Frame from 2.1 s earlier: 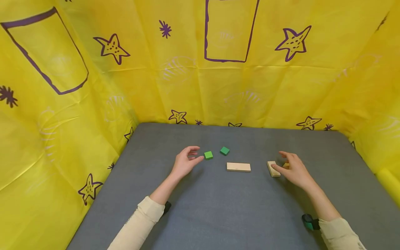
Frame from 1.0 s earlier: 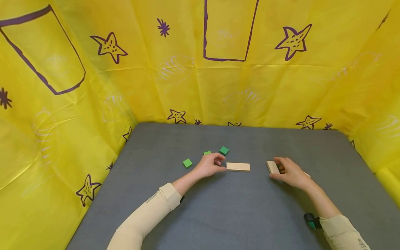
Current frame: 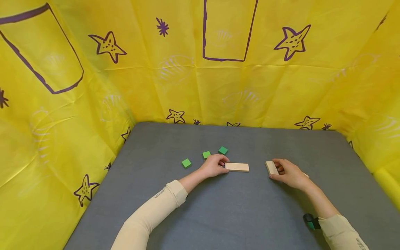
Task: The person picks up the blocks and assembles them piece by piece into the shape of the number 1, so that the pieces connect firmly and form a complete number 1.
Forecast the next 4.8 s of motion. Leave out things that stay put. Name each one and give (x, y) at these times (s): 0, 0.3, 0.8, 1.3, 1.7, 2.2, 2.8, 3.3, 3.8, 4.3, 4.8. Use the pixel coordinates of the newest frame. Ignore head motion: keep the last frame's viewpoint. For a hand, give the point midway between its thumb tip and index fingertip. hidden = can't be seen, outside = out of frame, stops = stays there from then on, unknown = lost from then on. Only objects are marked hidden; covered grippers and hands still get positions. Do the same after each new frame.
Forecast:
wide long wooden block: (237, 167) (237, 167) (236, 167) (235, 169) (233, 174) (232, 182) (233, 195) (232, 204) (232, 208) stops
left hand: (227, 168) (227, 168) (227, 168) (225, 171) (223, 176) (221, 185) (221, 197) (220, 206) (220, 210) stops

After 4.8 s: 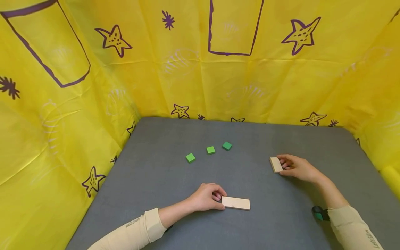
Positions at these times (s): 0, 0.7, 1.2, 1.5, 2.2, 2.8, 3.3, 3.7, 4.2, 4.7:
short wooden block: (276, 165) (274, 165) (271, 167) (268, 167) (261, 169) (254, 174) (248, 178) (243, 180) (238, 185) (236, 187)
right hand: (277, 166) (277, 168) (273, 170) (271, 170) (264, 173) (256, 177) (249, 181) (244, 184) (240, 188) (238, 190)

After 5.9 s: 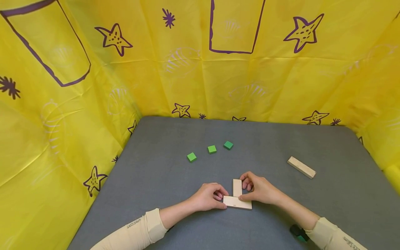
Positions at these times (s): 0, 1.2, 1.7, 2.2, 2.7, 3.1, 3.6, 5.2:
right hand: (239, 191) (243, 187) (249, 182) (257, 176) (264, 171) (271, 168) (280, 164) (303, 166)

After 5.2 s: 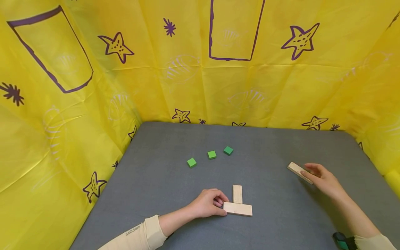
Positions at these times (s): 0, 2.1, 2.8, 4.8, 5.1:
narrow long wooden block: (301, 173) (297, 174) (296, 174) (290, 176) (288, 177)
right hand: (303, 170) (299, 175) (298, 175) (291, 178) (289, 179)

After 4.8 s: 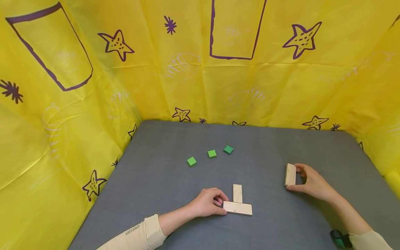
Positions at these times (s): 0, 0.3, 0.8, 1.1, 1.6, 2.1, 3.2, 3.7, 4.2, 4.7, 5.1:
narrow long wooden block: (290, 176) (288, 176) (284, 177) (280, 178) (274, 180) (267, 180) (251, 179) (245, 175) (241, 173) (239, 172) (238, 172)
right hand: (291, 178) (290, 179) (285, 180) (281, 181) (275, 182) (267, 183) (250, 181) (244, 177) (241, 174) (238, 173) (237, 173)

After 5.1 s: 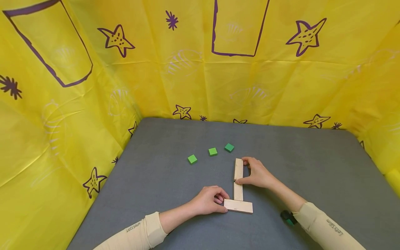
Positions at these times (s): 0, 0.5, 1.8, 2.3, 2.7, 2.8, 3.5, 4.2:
right hand: (238, 171) (238, 172) (237, 172) (238, 170) (239, 166) (239, 165) (239, 157) (236, 152)

